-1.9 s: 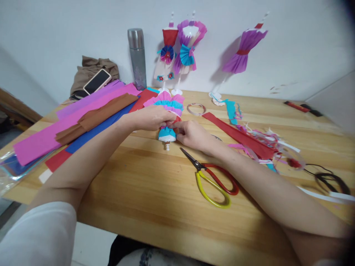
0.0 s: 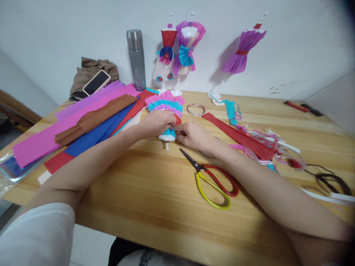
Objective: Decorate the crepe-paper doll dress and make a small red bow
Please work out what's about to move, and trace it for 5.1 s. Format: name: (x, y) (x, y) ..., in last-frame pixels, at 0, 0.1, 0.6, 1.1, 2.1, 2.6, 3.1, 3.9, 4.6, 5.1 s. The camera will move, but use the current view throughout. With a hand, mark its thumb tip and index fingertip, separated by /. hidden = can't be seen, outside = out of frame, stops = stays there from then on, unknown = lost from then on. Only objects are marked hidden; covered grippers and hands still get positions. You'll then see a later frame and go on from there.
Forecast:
left hand: (167, 123)/(169, 129) (167, 123)/(169, 128) (165, 112)/(171, 113) (159, 124)/(160, 125) unknown

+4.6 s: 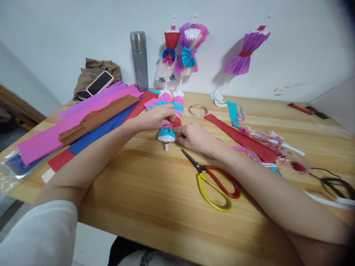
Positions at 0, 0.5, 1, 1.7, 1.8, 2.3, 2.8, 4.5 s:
left hand: (168, 122)/(168, 125) (160, 124)/(167, 131) (161, 125)/(167, 132) (161, 125)/(164, 132) (161, 125)/(164, 132) (162, 125)/(165, 132) (161, 124)/(166, 131) (145, 100)/(149, 100)
right hand: (179, 136)/(172, 139) (179, 138)/(171, 138) (178, 136)/(170, 135) (176, 131)/(165, 126) (176, 132)/(164, 127) (177, 131)/(167, 128) (180, 134)/(167, 131) (188, 124)/(179, 117)

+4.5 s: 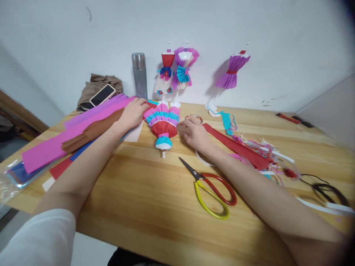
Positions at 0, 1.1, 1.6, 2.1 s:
doll mannequin in tiered teal, red and pink crepe-paper dress: (164, 126) (164, 126) (173, 99) (171, 98)
left hand: (145, 111)/(149, 110) (151, 112)/(153, 112) (146, 108)/(147, 109) (148, 102)/(150, 105)
right hand: (185, 133)/(177, 126) (163, 155)/(162, 161) (188, 63)/(179, 69) (172, 55)/(176, 65)

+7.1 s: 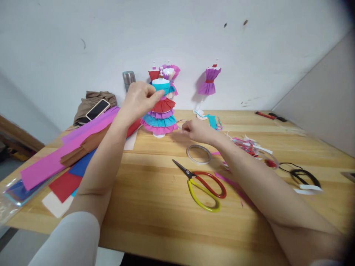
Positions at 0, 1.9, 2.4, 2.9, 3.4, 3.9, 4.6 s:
left hand: (161, 91)/(152, 105) (161, 91)/(154, 84) (175, 87)/(174, 77) (175, 140)/(175, 143) (167, 133)/(170, 134) (168, 133)/(171, 135) (168, 134)/(173, 135)
right hand: (181, 131)/(185, 137) (172, 128)/(179, 127) (173, 130)/(180, 127) (173, 132)/(178, 129) (172, 133)/(177, 129) (170, 127)/(178, 129) (174, 130)/(179, 127)

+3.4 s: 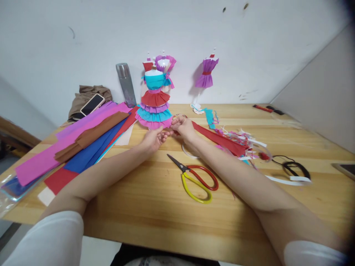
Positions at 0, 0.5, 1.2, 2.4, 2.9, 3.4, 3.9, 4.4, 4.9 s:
thin roll of white double-sided tape: (191, 150) (191, 150) (191, 150) (191, 150) (191, 150) (194, 147) (197, 129) (198, 136) (199, 131)
left hand: (163, 128)/(165, 129) (163, 128)/(166, 130) (164, 129)/(169, 130) (231, 193)/(238, 202) (241, 147)/(253, 143) (181, 148)/(185, 150) (192, 136)/(188, 134) (191, 139)/(187, 135) (192, 139)/(190, 137)
right hand: (168, 128)/(173, 124) (166, 122)/(173, 124) (169, 125)/(174, 122) (211, 93)/(214, 96) (220, 76)/(223, 78) (209, 178)/(213, 177) (203, 166)/(204, 163) (216, 141)/(208, 140) (206, 141)/(206, 139)

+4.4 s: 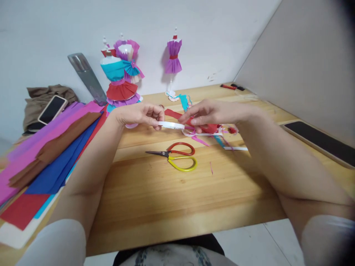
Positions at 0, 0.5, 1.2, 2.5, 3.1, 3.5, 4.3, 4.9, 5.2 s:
thin roll of white double-sided tape: (171, 125) (170, 120) (172, 123) (173, 115) (176, 113) (175, 114) (177, 113) (178, 108) (172, 96)
right hand: (187, 127)/(181, 128) (176, 129)/(178, 127) (181, 132)/(185, 130) (182, 124)/(183, 123) (183, 116)/(185, 119) (179, 116)/(184, 119) (183, 117)/(185, 119) (187, 112)/(182, 110) (187, 96)/(184, 94)

